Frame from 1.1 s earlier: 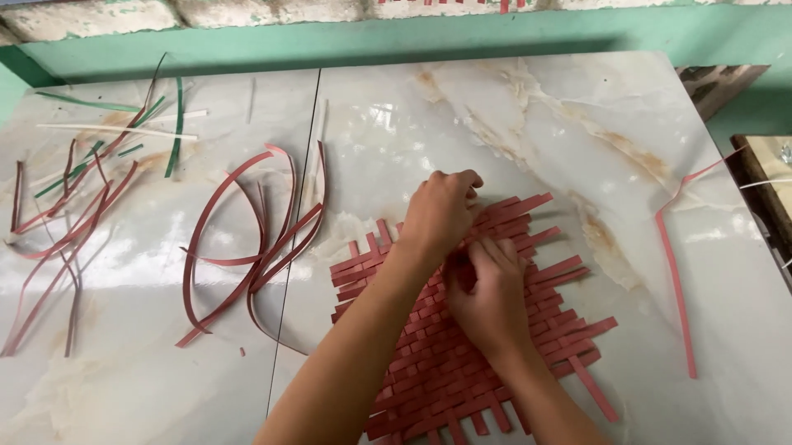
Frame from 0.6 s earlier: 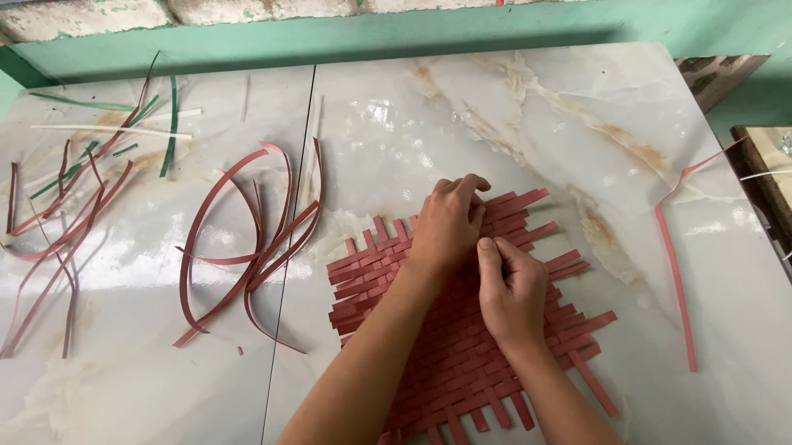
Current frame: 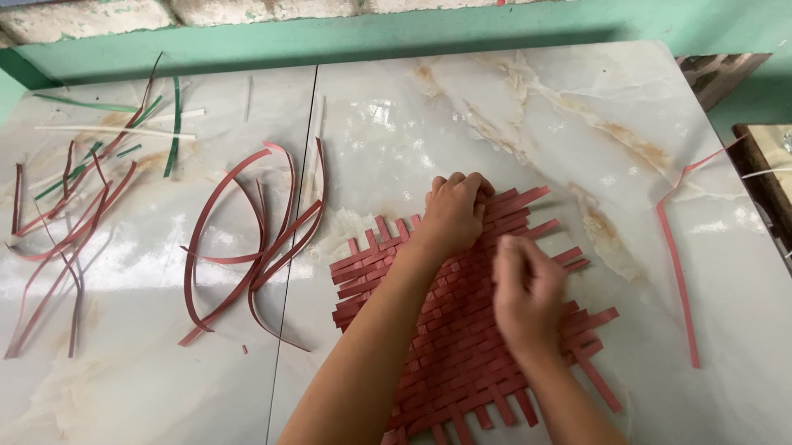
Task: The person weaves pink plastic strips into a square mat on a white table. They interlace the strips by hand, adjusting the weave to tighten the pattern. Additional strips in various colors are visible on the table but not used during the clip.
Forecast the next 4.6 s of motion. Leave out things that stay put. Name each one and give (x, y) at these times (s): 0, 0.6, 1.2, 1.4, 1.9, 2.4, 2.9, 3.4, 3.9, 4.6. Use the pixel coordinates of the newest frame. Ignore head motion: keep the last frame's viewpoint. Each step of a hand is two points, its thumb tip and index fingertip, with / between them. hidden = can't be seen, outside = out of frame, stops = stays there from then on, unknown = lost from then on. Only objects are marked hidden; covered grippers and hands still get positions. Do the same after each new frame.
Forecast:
left hand: (480, 209)/(483, 198) (473, 210)/(489, 201) (473, 212)/(491, 203) (474, 211)/(491, 205) (475, 211)/(487, 207) (489, 210)/(490, 207) (489, 212)/(488, 207) (486, 226)/(500, 203) (485, 226)/(493, 170) (483, 230)/(492, 162)
right hand: (511, 240)/(497, 288) (581, 383)/(603, 363) (586, 384)/(590, 373) (584, 387)/(589, 376) (582, 392)/(589, 382) (580, 393)/(588, 382) (579, 395)/(588, 385) (595, 408)/(597, 399) (584, 395)/(587, 381) (585, 395)/(583, 376)

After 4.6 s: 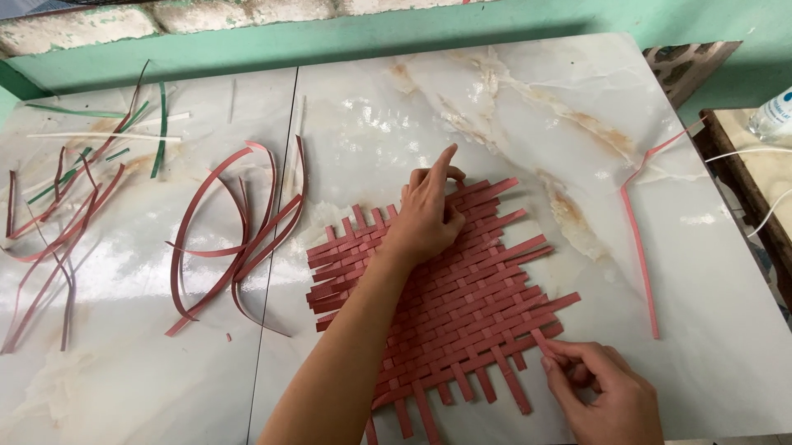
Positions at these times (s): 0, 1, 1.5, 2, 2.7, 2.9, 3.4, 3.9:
left hand: (451, 214)/(455, 148) (452, 208)/(458, 173) (486, 266)/(488, 233) (485, 254)/(480, 240) (483, 245)/(476, 242) (481, 241)/(474, 241) (461, 239)/(476, 228) (460, 240)/(479, 222)
right hand: (547, 364)/(545, 346) (551, 357)/(553, 343) (554, 348)/(557, 328) (549, 350)/(547, 327) (542, 354)/(538, 334) (552, 354)/(552, 333) (474, 315)/(510, 287) (460, 307)/(505, 273)

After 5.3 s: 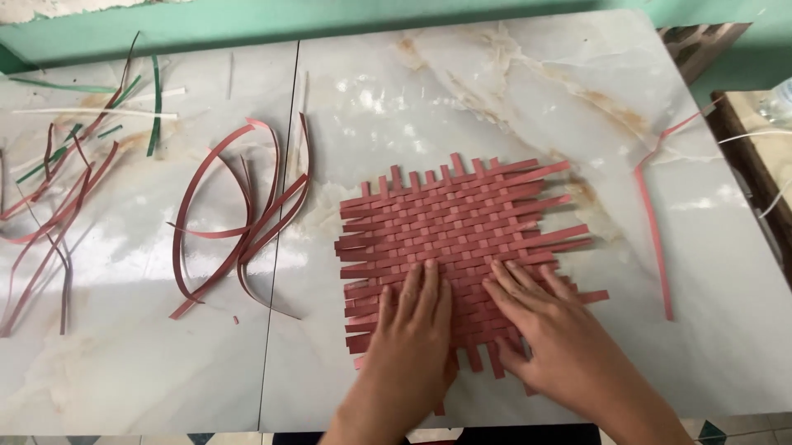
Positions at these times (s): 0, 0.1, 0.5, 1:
left hand: (448, 351)/(448, 279) (441, 340)/(449, 284) (432, 355)/(451, 290) (461, 347)/(452, 288)
right hand: (500, 345)/(484, 281) (498, 343)/(484, 283) (583, 312)/(572, 273) (572, 343)/(565, 312)

